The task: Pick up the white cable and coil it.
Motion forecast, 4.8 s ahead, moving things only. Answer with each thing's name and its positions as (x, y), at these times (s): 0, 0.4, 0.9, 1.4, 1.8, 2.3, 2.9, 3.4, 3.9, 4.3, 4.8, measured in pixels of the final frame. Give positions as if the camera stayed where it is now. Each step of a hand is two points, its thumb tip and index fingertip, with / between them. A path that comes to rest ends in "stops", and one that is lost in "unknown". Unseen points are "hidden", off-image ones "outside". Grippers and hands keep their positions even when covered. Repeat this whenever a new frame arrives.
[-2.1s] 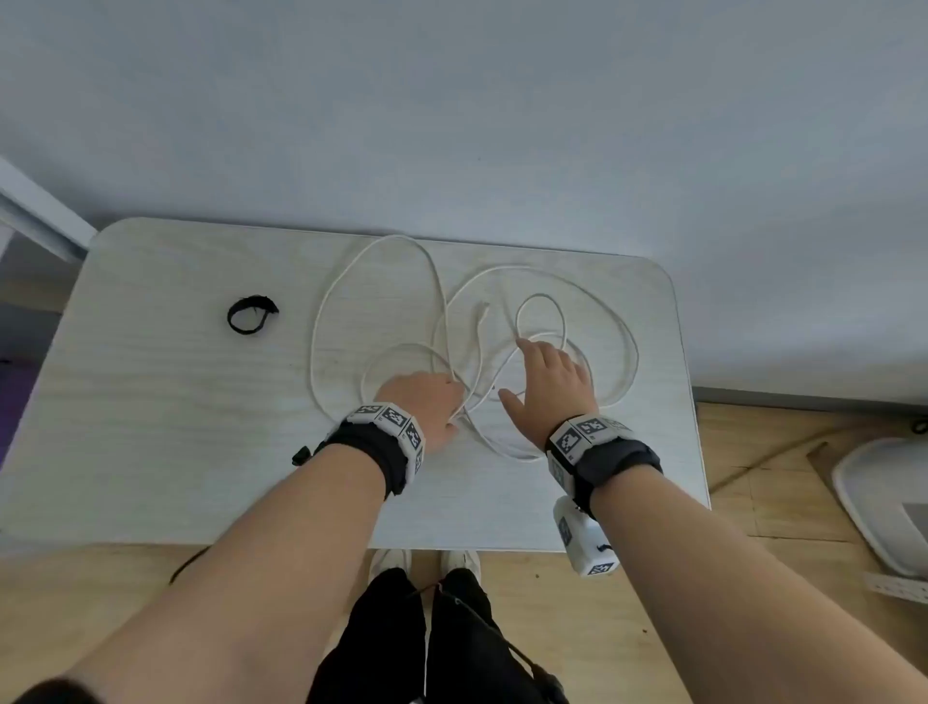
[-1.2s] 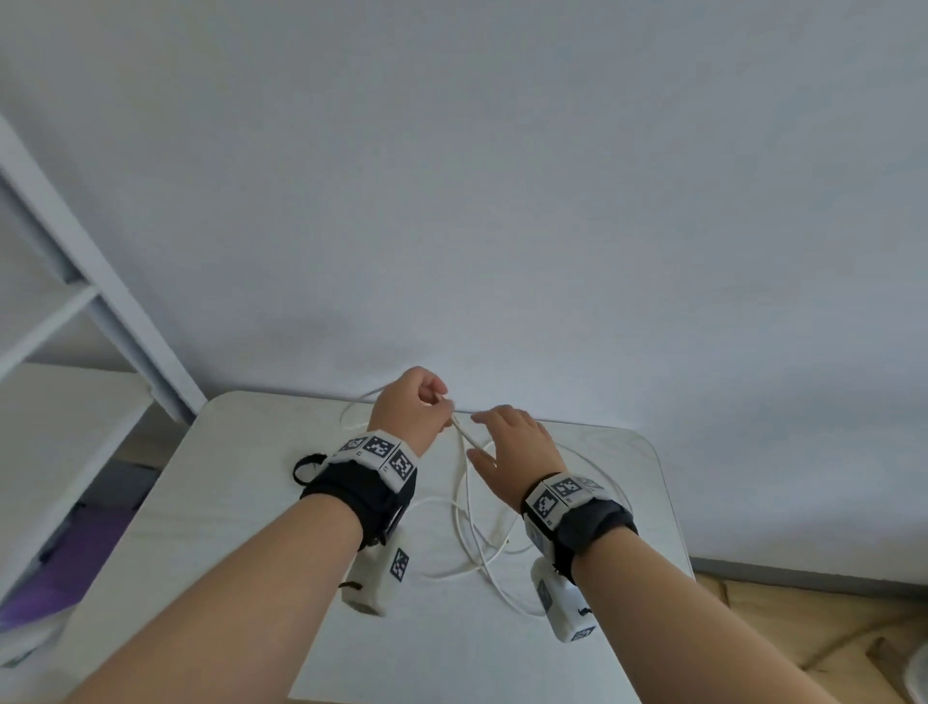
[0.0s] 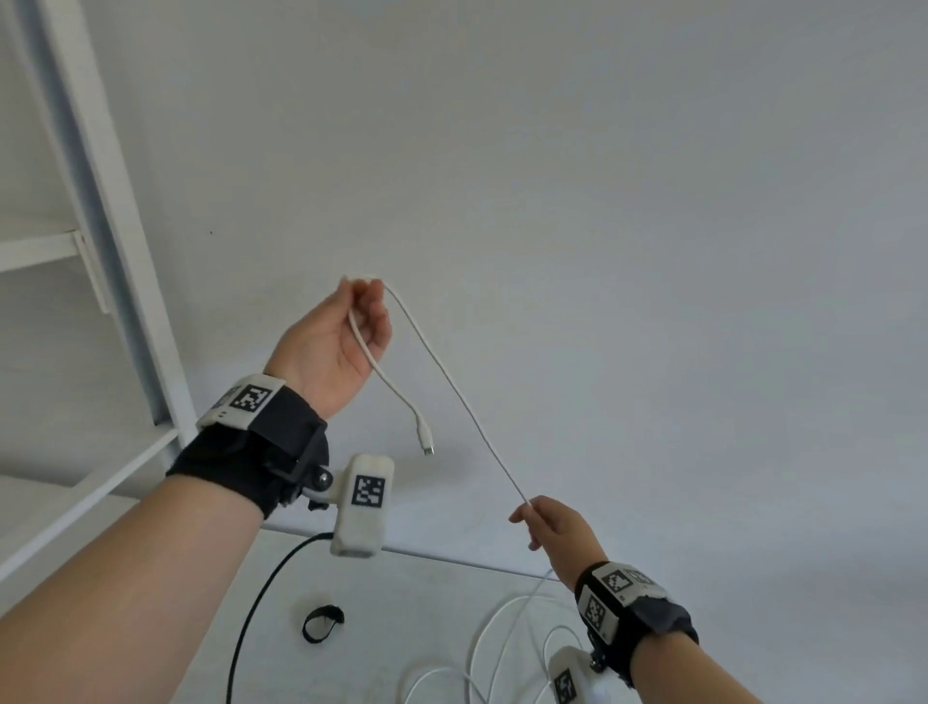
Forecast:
white cable: (486, 443) (465, 473) (447, 446) (479, 450) (476, 397) (462, 395) (418, 473) (432, 465) (494, 483) (442, 394) (401, 390)
left hand: (349, 278)/(364, 285) (395, 323)/(410, 310) (449, 405)/(472, 409) (460, 407)/(476, 445) (419, 324)/(427, 351) (321, 261)/(348, 268) (421, 349)/(434, 367) (460, 418)/(470, 448) (447, 411)/(439, 452) (359, 308)/(386, 330) (342, 314)/(346, 329)
right hand: (524, 508)/(513, 525) (510, 503)/(501, 517) (468, 433)/(464, 457) (474, 406)/(523, 420) (527, 404)/(544, 441) (559, 500)/(548, 519) (494, 521)/(492, 544) (473, 429)/(477, 454) (479, 409)/(519, 432) (522, 450)/(534, 488) (501, 500)/(495, 512)

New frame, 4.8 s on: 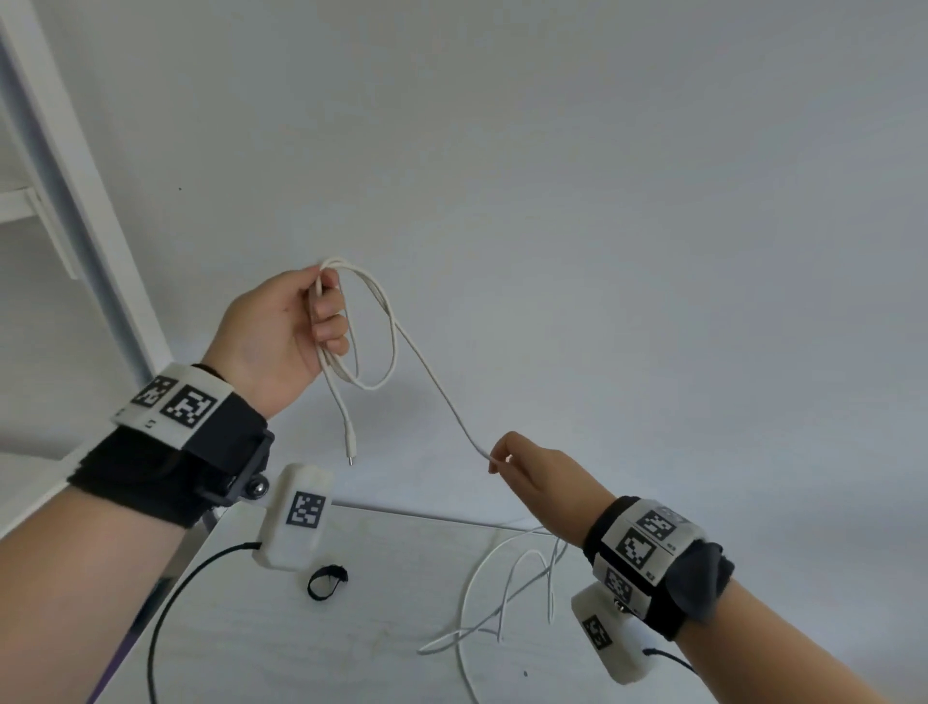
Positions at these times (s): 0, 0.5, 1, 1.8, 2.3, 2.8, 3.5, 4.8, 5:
white cable: (392, 348) (384, 386) (405, 434) (427, 418) (366, 333) (366, 391) (412, 451) (407, 350) (383, 319)
left hand: (324, 268)/(329, 284) (397, 327)/(415, 346) (447, 382)/(464, 401) (361, 338)/(353, 374) (279, 260)/(304, 274) (371, 329)/(386, 349) (445, 422)/(451, 442) (321, 264)/(330, 289) (272, 238)/(287, 266)
right hand: (500, 459)/(494, 470) (441, 471)/(434, 477) (440, 394)/(443, 388) (522, 378)/(536, 399) (525, 446)/(530, 477) (436, 474)/(458, 508) (433, 400)/(447, 432) (518, 425)/(527, 464) (524, 448)/(526, 478)

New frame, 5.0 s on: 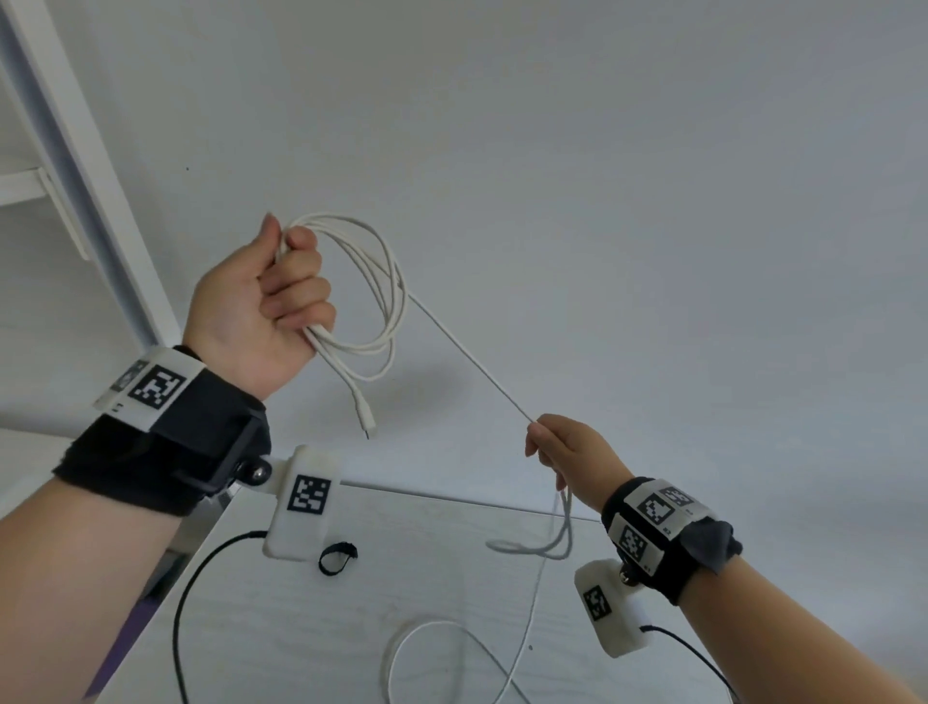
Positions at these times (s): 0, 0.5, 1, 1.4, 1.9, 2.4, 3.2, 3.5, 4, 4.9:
white cable: (389, 298) (358, 331) (388, 377) (417, 415) (446, 429) (428, 401) (377, 363) (357, 353) (421, 392) (397, 380)
left hand: (278, 215)/(293, 242) (322, 250)/(343, 266) (404, 320)/(416, 344) (443, 373)/(455, 396) (450, 389)/(452, 426) (401, 344)/(403, 387) (339, 299)/(342, 336) (311, 288)/(321, 322) (392, 324)/(407, 363) (379, 300)/(398, 325)
right hand: (530, 427)/(532, 456) (496, 456)/(497, 470) (455, 446)/(452, 456) (463, 406)/(466, 426) (467, 389)/(478, 403) (510, 447)/(511, 432) (570, 421)/(569, 423) (595, 426)/(588, 432) (555, 406)/(549, 405) (456, 484)/(463, 502)

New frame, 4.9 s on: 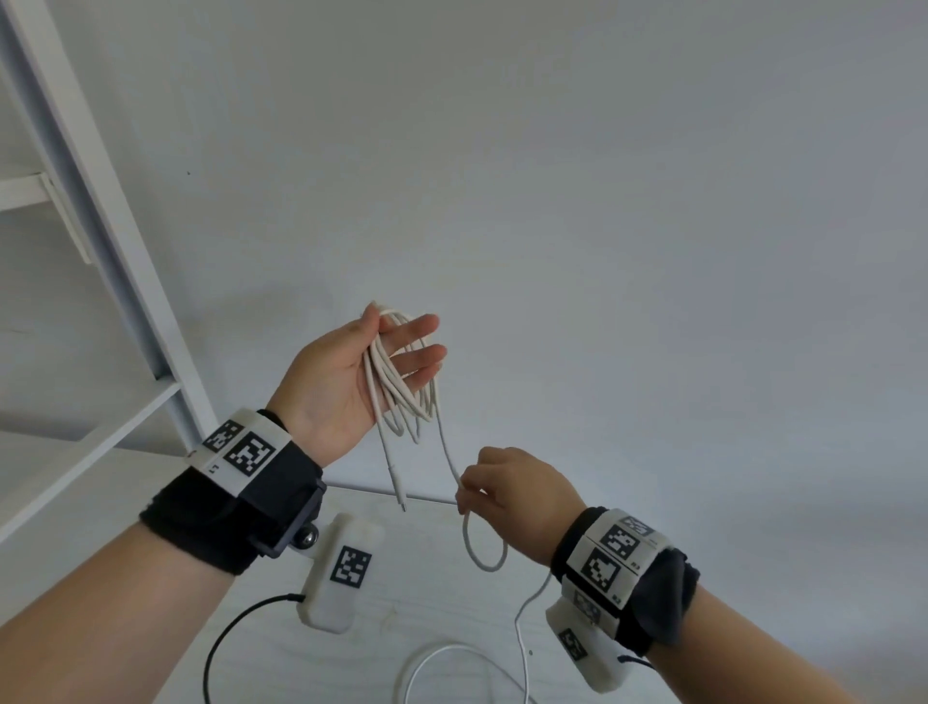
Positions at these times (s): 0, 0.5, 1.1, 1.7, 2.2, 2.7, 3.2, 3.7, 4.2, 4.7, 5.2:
white cable: (397, 383) (403, 397) (430, 427) (448, 415) (426, 394) (423, 381) (469, 438) (408, 404) (401, 396) (396, 405) (408, 409)
left hand: (379, 303)/(397, 328) (417, 342)/(434, 352) (456, 400)/(456, 429) (440, 380)/(438, 414) (426, 349)/(433, 377) (457, 395)/(428, 417) (446, 369)/(458, 418) (379, 319)/(393, 342) (419, 352)/(434, 320) (413, 353)/(437, 330) (440, 376)/(459, 351)
right hand: (456, 487)/(463, 505) (438, 491)/(453, 521) (434, 469)/(467, 441) (498, 419)/(487, 413) (454, 463)/(450, 472) (514, 340)/(509, 334) (570, 354)/(560, 369) (497, 470)/(493, 492) (456, 471)/(454, 473) (509, 424)/(503, 440) (453, 530)/(436, 549)

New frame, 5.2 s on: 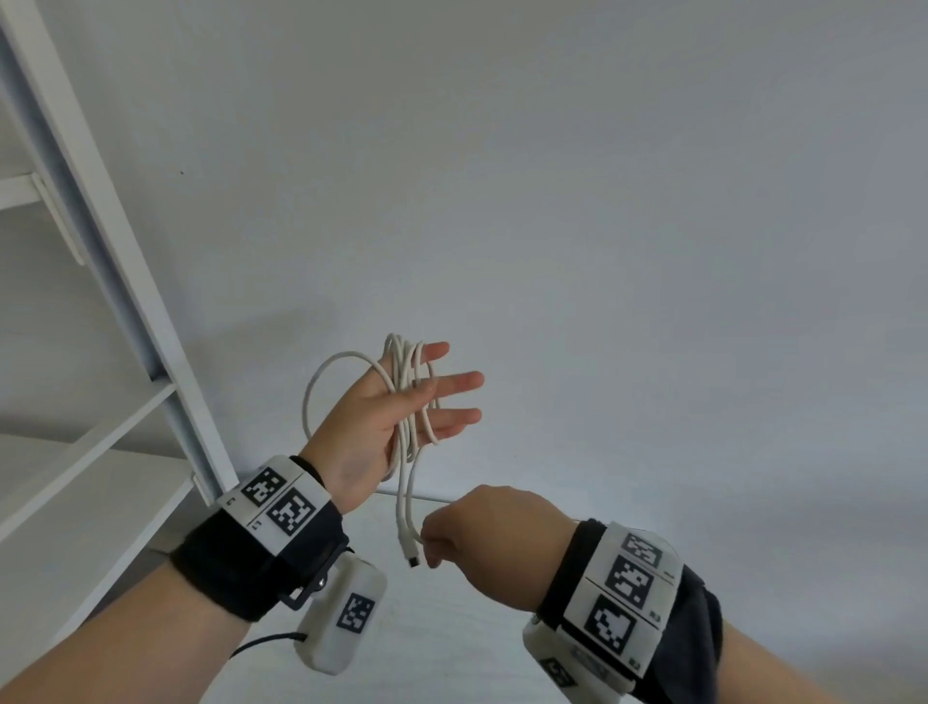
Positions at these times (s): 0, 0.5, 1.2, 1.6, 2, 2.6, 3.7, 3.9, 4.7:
white cable: (403, 409) (423, 415) (463, 456) (465, 443) (374, 356) (370, 381) (386, 407) (414, 433) (476, 471)
left hand: (435, 377)/(453, 351) (460, 421)/(479, 409) (455, 405)/(464, 461) (426, 356)/(432, 399) (304, 279)/(321, 303) (372, 314)/(387, 346) (416, 376)/(430, 373) (454, 419)/(467, 411) (449, 378)/(469, 431)
right hand: (449, 532)/(432, 551) (446, 442)/(455, 466) (497, 401)/(544, 386) (507, 372)/(534, 406) (527, 435)/(517, 448) (484, 458)/(479, 477) (459, 534)/(492, 555) (471, 451)/(501, 488) (499, 377)/(523, 411)

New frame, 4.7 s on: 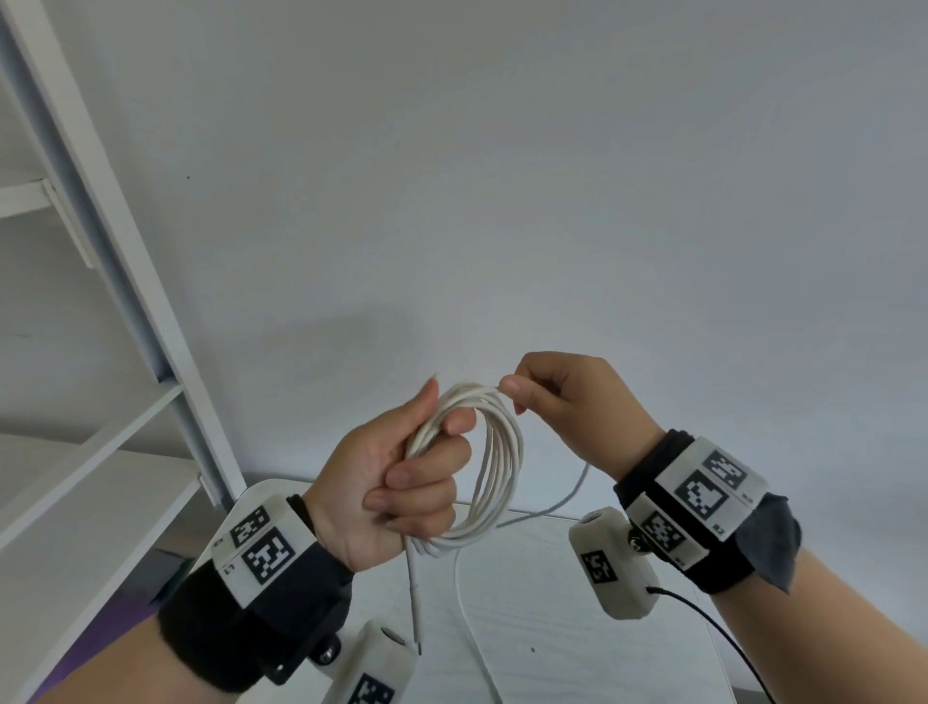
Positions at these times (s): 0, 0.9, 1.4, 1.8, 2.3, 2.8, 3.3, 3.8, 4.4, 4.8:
white cable: (476, 467) (347, 363) (427, 415) (439, 460) (479, 509) (437, 421) (399, 409) (419, 488) (463, 497) (387, 427)
left hand: (449, 376)/(468, 427) (321, 277)/(347, 310) (456, 387)/(479, 390) (476, 413)/(490, 460) (465, 417)/(476, 491) (407, 351)/(413, 383) (429, 373)/(439, 382) (468, 470)/(468, 482) (429, 408)/(426, 459) (341, 350)/(351, 385)
right hand: (499, 375)/(522, 408) (505, 487)/(496, 496) (472, 450)/(447, 456) (474, 438)/(461, 446) (473, 432)/(515, 417) (509, 444)/(486, 458) (458, 498)/(440, 498) (477, 491)/(485, 487) (491, 429)/(497, 470) (477, 504)/(448, 483)

